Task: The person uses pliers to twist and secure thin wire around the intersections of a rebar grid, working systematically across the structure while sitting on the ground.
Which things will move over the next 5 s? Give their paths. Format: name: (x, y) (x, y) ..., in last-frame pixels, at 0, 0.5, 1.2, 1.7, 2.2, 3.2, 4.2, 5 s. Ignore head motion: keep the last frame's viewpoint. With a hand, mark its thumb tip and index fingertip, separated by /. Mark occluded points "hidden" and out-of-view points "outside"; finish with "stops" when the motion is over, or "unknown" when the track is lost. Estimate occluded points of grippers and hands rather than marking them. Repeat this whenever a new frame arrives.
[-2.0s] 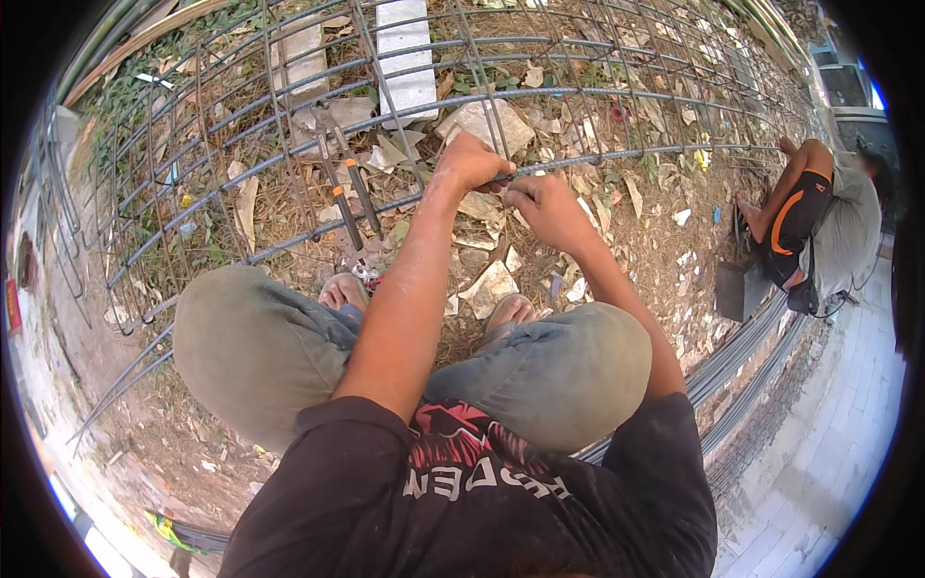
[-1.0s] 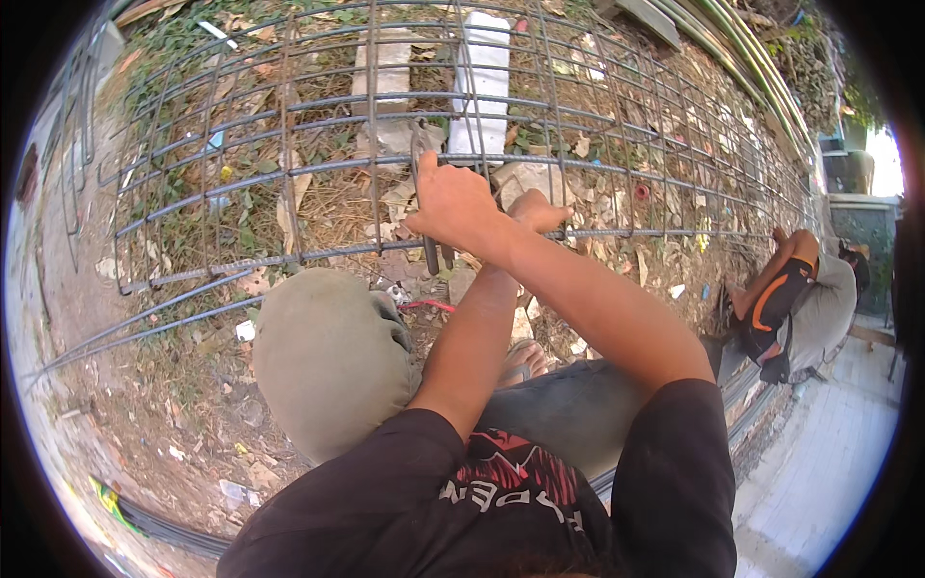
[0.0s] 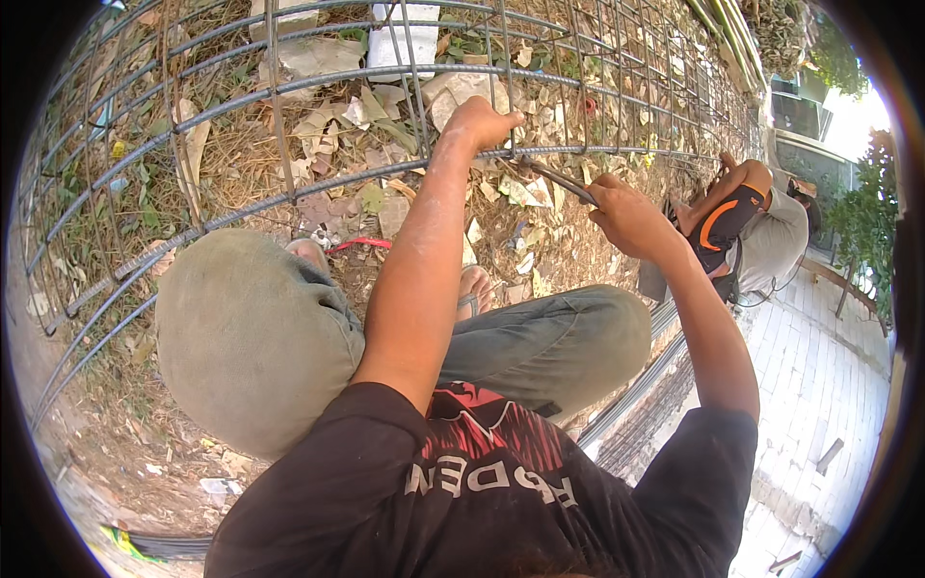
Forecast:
pliers with black and orange handles: (569, 185) (563, 184) (570, 156) (566, 143) (564, 150) (571, 172) (568, 175) (573, 170)
right hand: (599, 213)/(594, 201) (587, 208)/(591, 191) (606, 172)/(591, 134) (601, 150)/(605, 121) (605, 153)/(595, 133) (600, 201)/(603, 165) (605, 198)/(605, 179) (617, 183)/(612, 154)

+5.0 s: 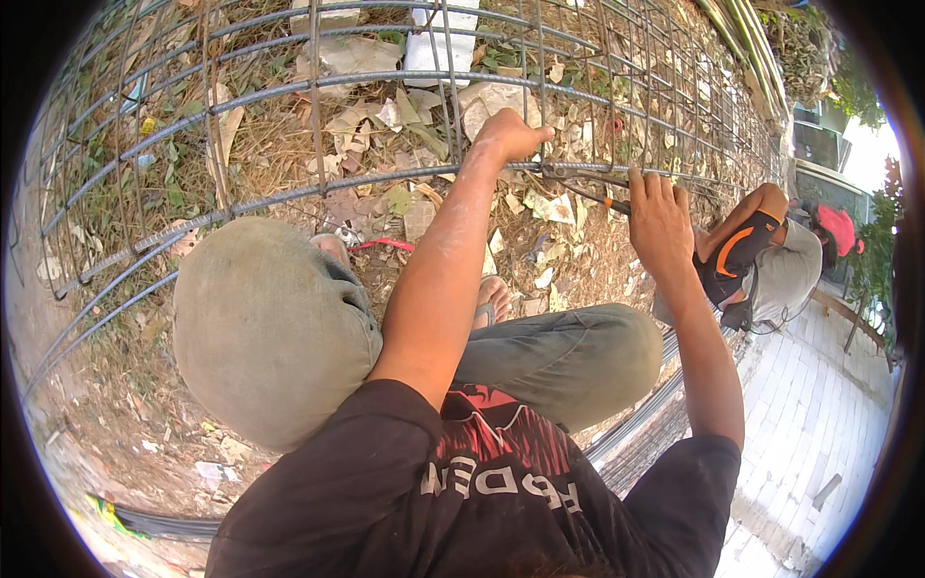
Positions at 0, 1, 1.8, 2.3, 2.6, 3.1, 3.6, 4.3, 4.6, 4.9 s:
pliers with black and orange handles: (598, 186) (599, 178) (603, 175) (599, 202) (605, 187) (620, 213) (641, 217) (570, 250) (543, 263) (543, 263)
thin tie wire: hidden hidden hidden hidden hidden (579, 85) (663, 163) (661, 230) (675, 226) (698, 205)
left hand: (551, 135)/(515, 134) (550, 135)/(516, 131) (553, 134)/(517, 129) (552, 133)/(517, 133) (550, 130)/(516, 138) (607, 113)/(567, 108) (672, 181)/(643, 188) (674, 244)/(652, 246) (673, 241)/(652, 243) (686, 230)/(685, 194)
right hand: (641, 203)/(638, 174) (635, 186)/(636, 174) (644, 195)/(642, 167) (618, 237)/(631, 225) (623, 209)/(637, 187) (629, 236)/(605, 238) (632, 246)/(631, 228) (663, 224)/(645, 203) (705, 202)/(688, 181) (712, 218)/(699, 208)

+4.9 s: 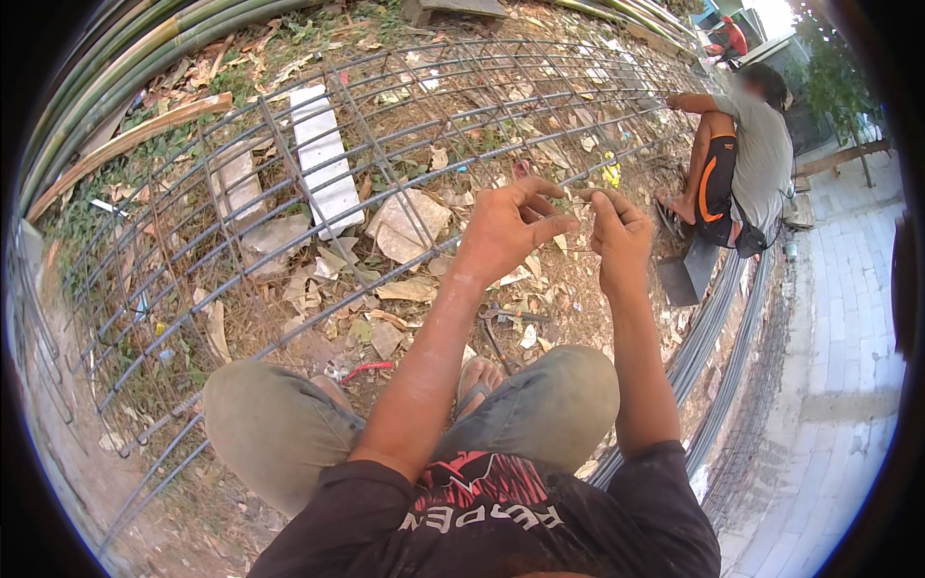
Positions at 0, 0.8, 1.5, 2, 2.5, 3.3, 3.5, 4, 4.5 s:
thin tie wire: (575, 195) (555, 252) (480, 153) (437, 153) (397, 199) (395, 192) (396, 192) (395, 176) (430, 151)
left hand: (571, 227)/(557, 195) (544, 229)/(533, 239) (425, 136)/(441, 120) (398, 137)/(388, 146) (384, 180)/(360, 191) (388, 183)/(377, 186) (391, 184)/(377, 187) (400, 187)/(385, 192) (403, 187)/(389, 191)
right hand: (598, 196)/(584, 196) (581, 273)/(572, 272) (515, 177)/(497, 174) (487, 161)/(475, 153) (419, 223)/(413, 225) (408, 208)/(408, 206) (411, 200)/(413, 200) (403, 181)/(406, 171) (460, 128)/(464, 136)

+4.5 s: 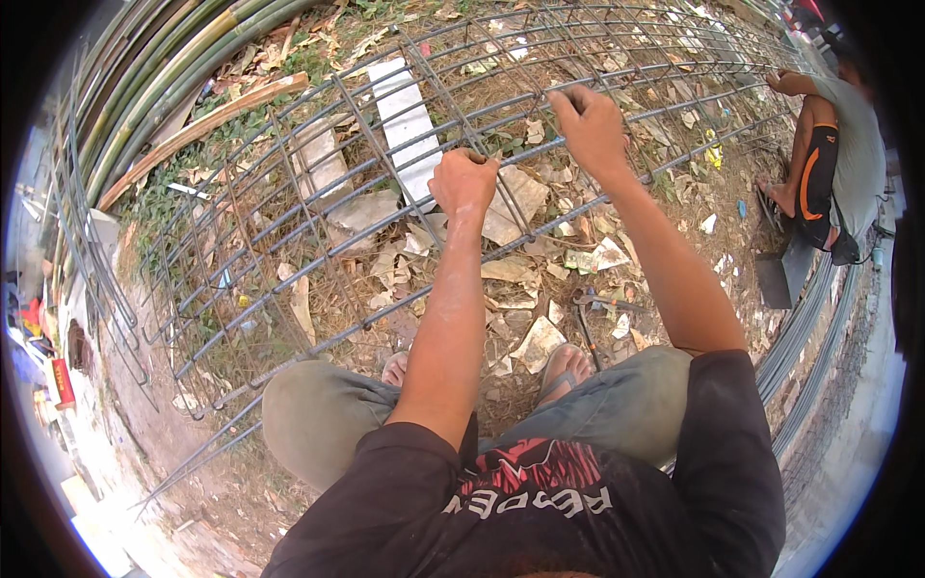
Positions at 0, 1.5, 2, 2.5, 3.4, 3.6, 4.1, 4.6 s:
thin tie wire: (520, 127) (495, 160) (492, 149) (479, 148) (508, 141) (493, 138) (493, 147) (493, 149)
left hand: (494, 163)/(479, 167) (495, 172)/(489, 161) (493, 167)/(487, 167) (485, 151)/(474, 158) (495, 132)/(490, 131) (499, 129)/(486, 135) (489, 134)/(486, 160) (494, 139)/(495, 165)
right hand: (551, 103)/(556, 111) (511, 157)/(510, 153) (493, 143)/(495, 124) (488, 148)/(492, 141) (518, 160)/(508, 151) (512, 162)/(499, 155) (505, 150)/(510, 159) (526, 156)/(502, 150)

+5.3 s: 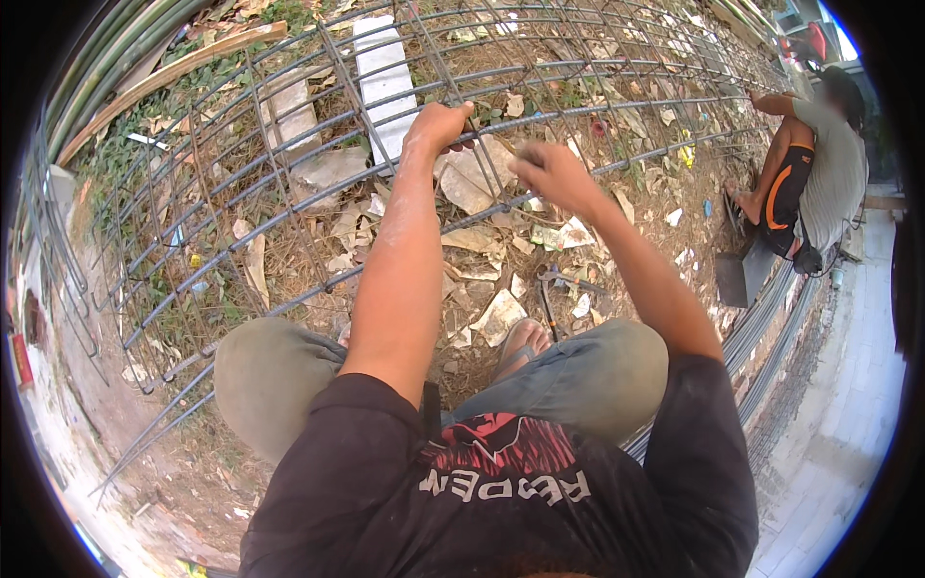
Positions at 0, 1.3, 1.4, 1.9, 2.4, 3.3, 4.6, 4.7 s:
pliers with black and orange handles: (554, 295) (584, 308) (612, 282) (762, 177) (542, 145) (515, 113) (537, 123) (537, 123)
right hand: (510, 169)/(521, 179) (586, 314)/(589, 310) (615, 297)/(614, 292) (795, 186)/(768, 193) (594, 149)/(588, 148) (554, 110)/(561, 107) (562, 126)/(577, 113) (563, 128)/(577, 115)

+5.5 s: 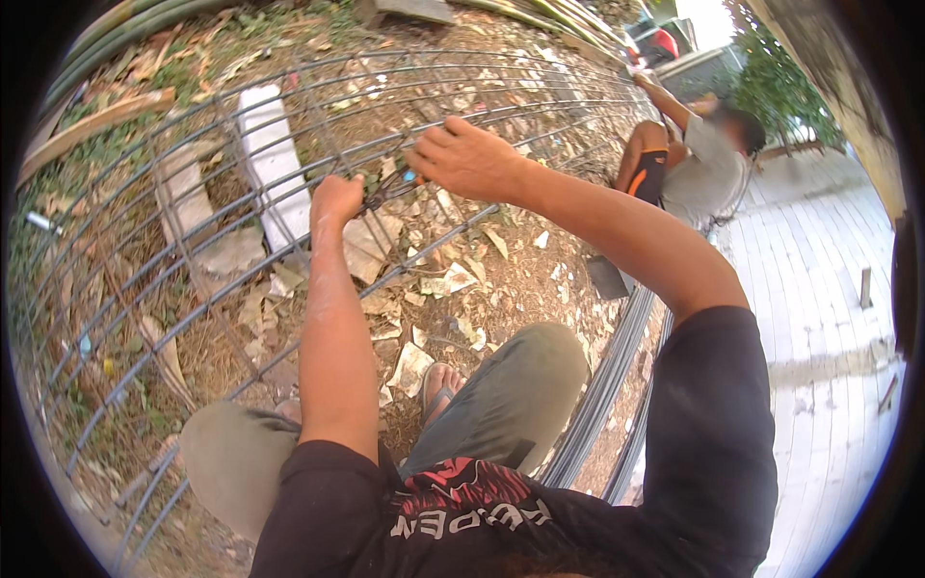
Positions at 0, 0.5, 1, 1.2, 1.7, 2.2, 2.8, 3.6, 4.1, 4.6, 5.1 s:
pliers with black and orange handles: (399, 185) (417, 185) (424, 175) (429, 178) (422, 180) (446, 192) (436, 213) (477, 183) (452, 204) (429, 223) (429, 223)
thin tie wire: hidden hidden hidden hidden hidden hidden hidden (448, 121) (463, 125) (521, 170) hidden
left hand: (362, 175)/(352, 202) (336, 186)/(332, 172) (430, 191)/(408, 175) (430, 190)/(412, 184) (418, 189)/(399, 171) (442, 197)/(418, 169) (430, 177)/(409, 143) (446, 122)/(443, 142) (466, 128)/(467, 136) (533, 191)/(524, 195) (330, 28)/(315, 43)
right hand: (437, 165)/(418, 148) (411, 176)/(458, 192) (424, 194)/(455, 184) (455, 173)/(440, 142) (453, 198)/(463, 184) (454, 212)/(470, 211) (448, 224)/(469, 240) (486, 193)/(465, 176) (431, 225)/(432, 196) (533, 162)/(518, 163) (394, 311)/(408, 315)

